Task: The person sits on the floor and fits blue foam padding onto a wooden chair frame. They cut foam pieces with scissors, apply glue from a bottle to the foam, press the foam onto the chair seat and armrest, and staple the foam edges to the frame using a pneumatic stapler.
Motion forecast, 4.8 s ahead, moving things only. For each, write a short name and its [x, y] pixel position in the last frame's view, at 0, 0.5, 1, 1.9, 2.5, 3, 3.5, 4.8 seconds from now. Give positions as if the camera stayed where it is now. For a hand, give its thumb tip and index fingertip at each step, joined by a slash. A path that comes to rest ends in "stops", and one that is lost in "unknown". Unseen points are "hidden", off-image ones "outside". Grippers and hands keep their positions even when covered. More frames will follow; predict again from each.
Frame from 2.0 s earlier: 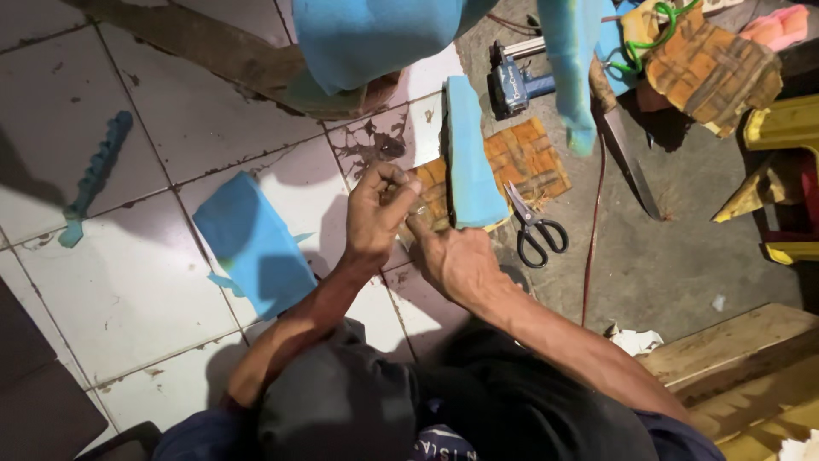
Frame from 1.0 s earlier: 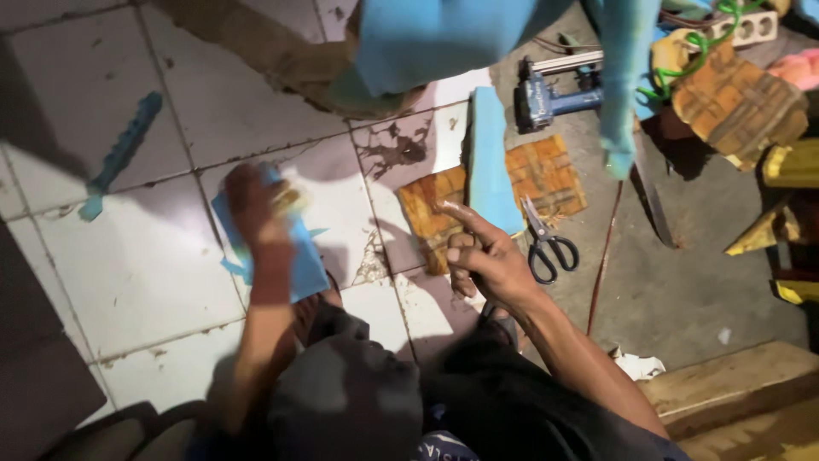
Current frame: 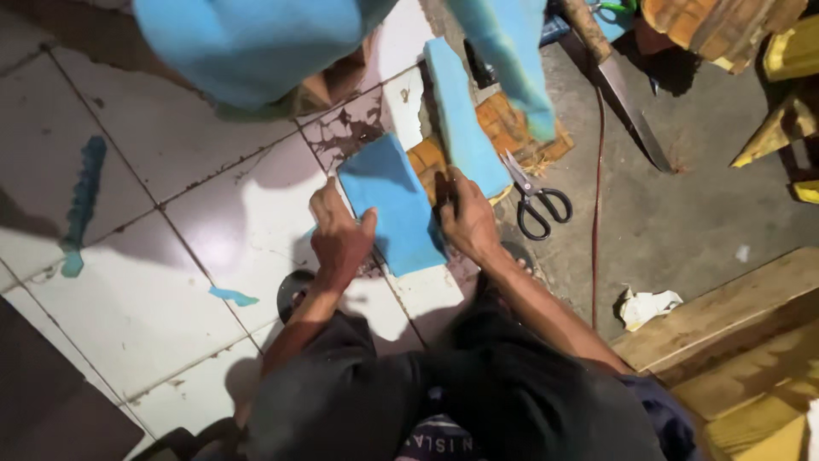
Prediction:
rectangular blue foam piece: [392, 205] [410, 192] stops
small clear glue container: hidden hidden hidden [375, 183] [392, 203] hidden hidden [371, 194]
left hand: [372, 206]/[334, 175] [400, 217]/[397, 167] [402, 219]/[398, 170] [360, 145]/[376, 155] [389, 175]/[396, 191] [416, 208]/[417, 183] [412, 216]/[414, 188] [352, 159]/[372, 151]
right hand: [445, 204]/[450, 164] [425, 169]/[411, 141] [418, 162]/[403, 147] [442, 182]/[428, 159] [392, 256]/[375, 230] [448, 187]/[430, 162] [424, 178]/[405, 165] [434, 223]/[407, 203]

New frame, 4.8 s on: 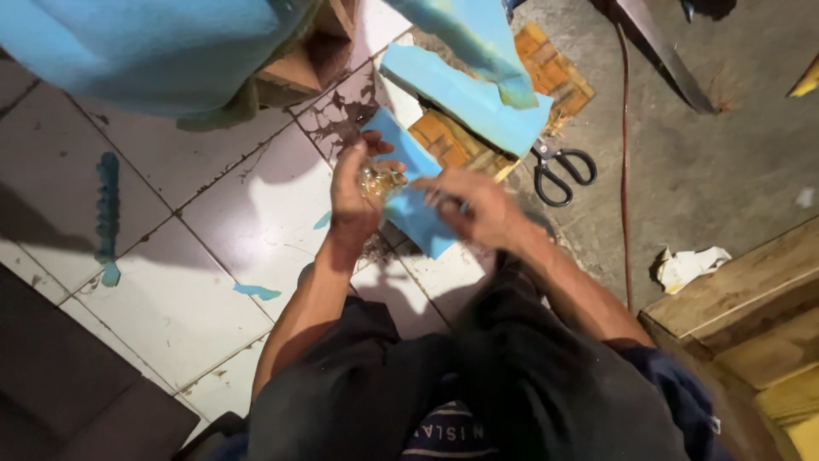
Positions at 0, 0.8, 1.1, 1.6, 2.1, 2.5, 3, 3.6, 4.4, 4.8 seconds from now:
rectangular blue foam piece: [409, 183] [409, 183] [409, 183] [409, 183] [409, 183] [409, 183] [409, 183] [409, 183] [405, 186] [396, 138]
small clear glue container: [379, 181] [390, 194] hidden hidden hidden [389, 196] [397, 189] [413, 182] [367, 204] [337, 152]
left hand: [354, 147]/[375, 136] [389, 163]/[388, 147] [440, 214]/[434, 185] [440, 215]/[432, 186] [440, 215]/[433, 186] [375, 162]/[391, 162] [374, 160]/[403, 166] [404, 174]/[414, 158] [353, 171]/[359, 169] [353, 138]/[341, 121]
right hand: [444, 205]/[411, 187] [437, 222]/[415, 190] [454, 188]/[441, 165] [464, 212]/[448, 189] [453, 195]/[436, 172] [478, 208]/[460, 177] [423, 202]/[416, 146] [404, 233]/[404, 218] [462, 224]/[444, 178] [478, 184]/[473, 155]

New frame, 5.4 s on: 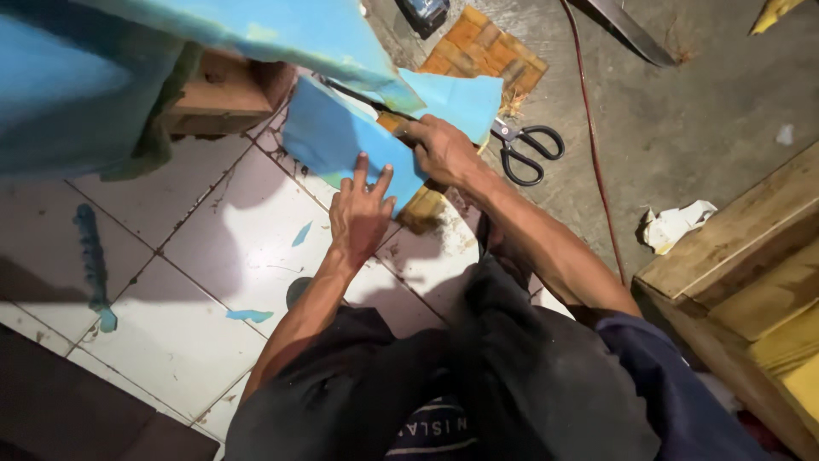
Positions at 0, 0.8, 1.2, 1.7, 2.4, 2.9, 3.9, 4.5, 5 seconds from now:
small clear glue container: hidden hidden [345, 176] [359, 184] [376, 199] [371, 196] [359, 190] [371, 195] [368, 196]
left hand: [393, 200]/[391, 166] [392, 203]/[390, 169] [316, 148]/[346, 148] [325, 165]/[357, 163] [374, 167]/[371, 143] [403, 206]/[401, 179] [336, 158]/[365, 162] [346, 170]/[370, 176] [347, 171]/[360, 171]
right hand: [415, 147]/[393, 130] [440, 162]/[417, 154] [446, 171]/[420, 146] [386, 215]/[374, 196] [435, 201]/[416, 178] [428, 164]/[409, 154] [458, 204]/[432, 179] [386, 239]/[357, 208] [404, 243]/[381, 211]

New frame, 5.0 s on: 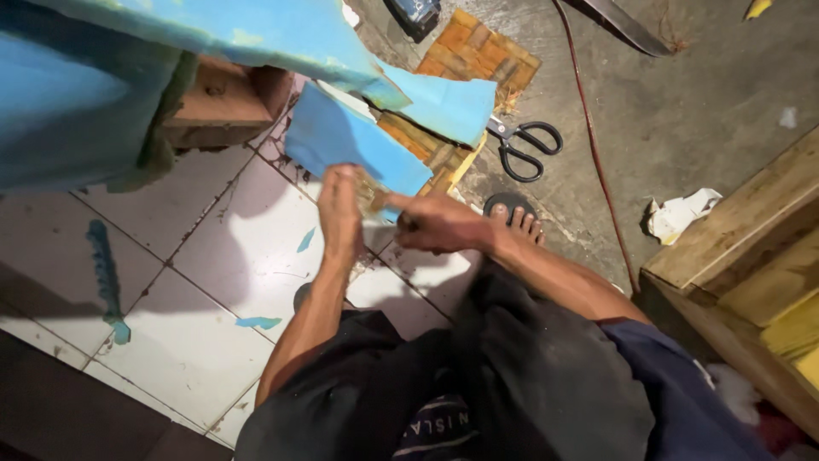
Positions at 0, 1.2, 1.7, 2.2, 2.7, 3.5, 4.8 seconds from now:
small clear glue container: [367, 195] hidden [348, 194] [376, 211] hidden hidden [376, 220]
left hand: [346, 172]/[359, 171] [392, 203]/[396, 178] [322, 166]/[345, 160] [363, 188]/[377, 191] [371, 199]/[371, 160] [370, 200]/[370, 162] [365, 179]/[369, 158]
right hand: [404, 239]/[381, 209] [445, 200]/[417, 182] [424, 208]/[399, 192] [392, 240]/[371, 221] [426, 175]/[402, 150] [410, 148]/[386, 143] [415, 222]/[386, 209]

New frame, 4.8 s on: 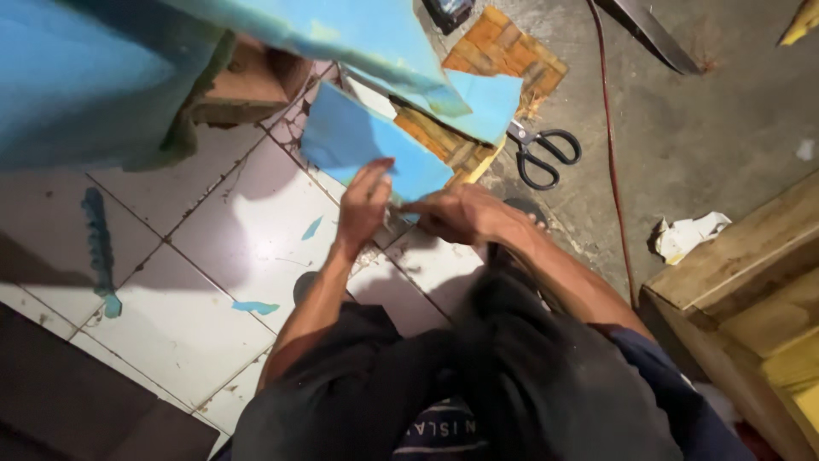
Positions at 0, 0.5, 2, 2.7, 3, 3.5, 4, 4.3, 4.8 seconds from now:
small clear glue container: [390, 215] hidden [376, 202] [362, 198] [356, 196] [346, 193] [371, 208] [349, 197] hidden
left hand: [384, 172]/[389, 151] [383, 185]/[393, 160] [364, 175]/[385, 173] [378, 195]/[388, 165] [377, 195]/[388, 166] [323, 168]/[347, 160] [356, 185]/[375, 178] [338, 161]/[335, 135] [339, 169]/[340, 130]
right hand: [431, 221]/[403, 205] [414, 134]/[396, 98] [394, 244]/[371, 223] [433, 155]/[408, 139] [429, 156]/[400, 147] [408, 227]/[375, 202] [397, 231]/[370, 213] [416, 217]/[386, 197] [356, 120]/[330, 87]

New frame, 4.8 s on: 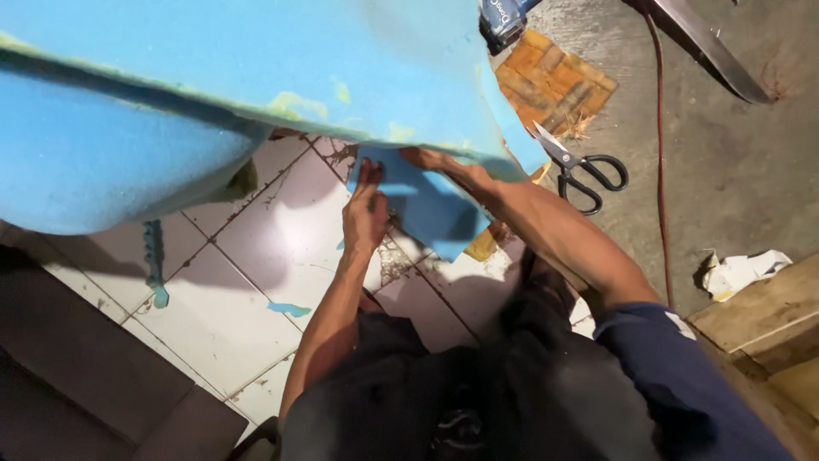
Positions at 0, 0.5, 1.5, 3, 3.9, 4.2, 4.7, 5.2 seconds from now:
rectangular blue foam piece: [417, 195] [417, 195] [417, 195] [417, 195] [303, 230] [294, 196] [366, 209] [448, 253]
long tapered blue foam piece: [514, 131] [514, 131] [526, 128] [491, 118] stops
left hand: [379, 183]/[383, 146] [378, 185]/[383, 153] [373, 183]/[376, 159] [372, 254]/[354, 234] [320, 242]/[301, 219] [312, 230]/[311, 201] [341, 206]/[343, 182] [293, 294]/[297, 277]
right hand: [400, 137]/[377, 103] [406, 135]/[385, 95] [531, 181]/[512, 137] [515, 187]/[514, 148] [527, 166]/[527, 123] [562, 122]/[573, 71] [527, 169]/[525, 135] [515, 153]/[518, 111]

